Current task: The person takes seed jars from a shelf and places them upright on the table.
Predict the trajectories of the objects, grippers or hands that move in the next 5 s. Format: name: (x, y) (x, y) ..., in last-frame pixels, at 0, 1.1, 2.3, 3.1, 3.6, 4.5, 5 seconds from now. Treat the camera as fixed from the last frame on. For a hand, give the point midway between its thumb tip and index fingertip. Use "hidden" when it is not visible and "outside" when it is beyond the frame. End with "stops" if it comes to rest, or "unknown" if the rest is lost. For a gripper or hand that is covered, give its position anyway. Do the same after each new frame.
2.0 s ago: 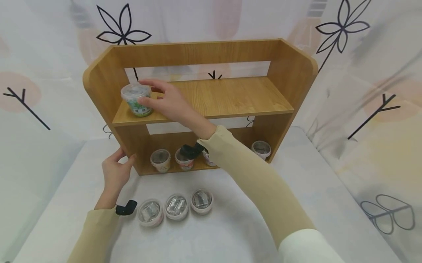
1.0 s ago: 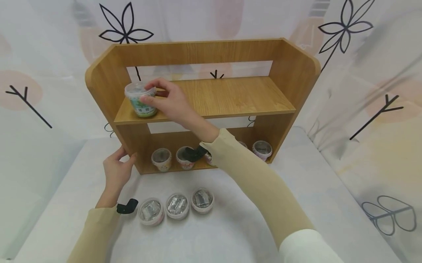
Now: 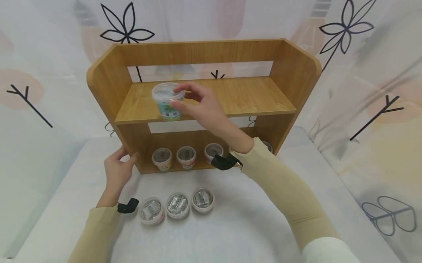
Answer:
seed jar with green label: (168, 100) (203, 133) (222, 169) (224, 187) stops
right hand: (179, 98) (215, 130) (232, 167) (232, 185) (233, 191) (237, 187) (255, 168)

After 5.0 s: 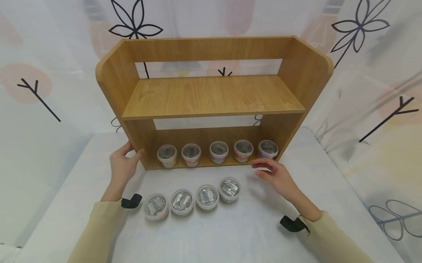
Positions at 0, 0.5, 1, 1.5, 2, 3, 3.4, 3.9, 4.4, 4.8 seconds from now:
left hand: (144, 144) (144, 144) (144, 144) (141, 145) (147, 152) (172, 152) stops
right hand: (260, 168) (291, 146) (297, 133) (295, 129) stops

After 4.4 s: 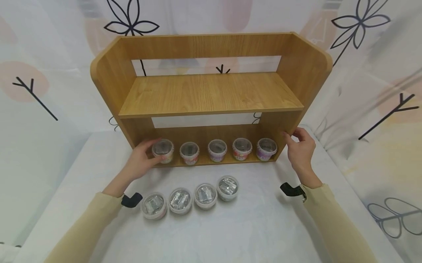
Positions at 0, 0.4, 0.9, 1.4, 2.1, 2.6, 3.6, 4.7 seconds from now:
seed jar with yellow label: (163, 150) (166, 152) (169, 163) (165, 175) (165, 178) stops
left hand: (169, 149) (171, 150) (177, 161) (174, 173) (172, 175) (173, 161) (196, 141) (197, 151)

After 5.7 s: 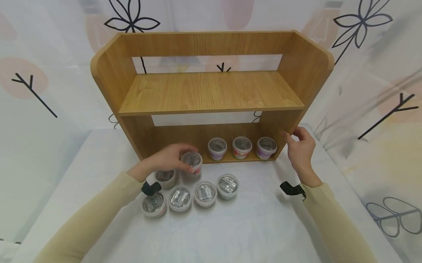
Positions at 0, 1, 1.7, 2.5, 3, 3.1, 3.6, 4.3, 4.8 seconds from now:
seed jar with pink-red label: (192, 164) (189, 174) stops
left hand: (201, 161) (199, 173) (199, 168) (210, 148) (218, 145) (219, 144) (223, 146) stops

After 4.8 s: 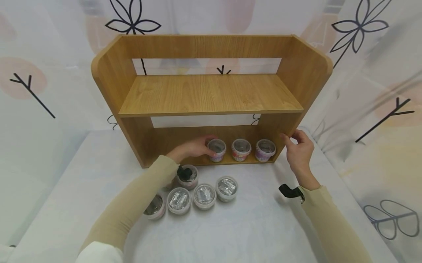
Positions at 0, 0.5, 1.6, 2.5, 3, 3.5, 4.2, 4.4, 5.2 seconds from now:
seed jar with lavender label: (216, 150) (212, 148) (210, 167) (210, 173) stops
left hand: (223, 147) (219, 146) (217, 166) (218, 172) (218, 165) (221, 153) (233, 147) (239, 146) (250, 143)

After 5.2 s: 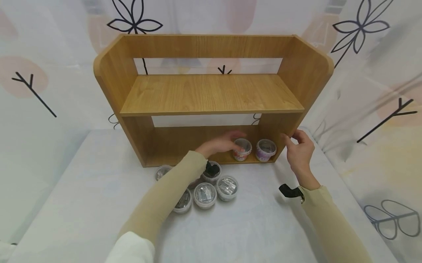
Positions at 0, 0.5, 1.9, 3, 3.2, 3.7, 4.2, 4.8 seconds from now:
seed jar with red label: (242, 149) (242, 149) (244, 148) (237, 164) (236, 165) (235, 168) stops
left hand: (251, 143) (249, 145) (252, 144) (245, 162) (244, 164) (243, 167) (243, 165) (248, 158)

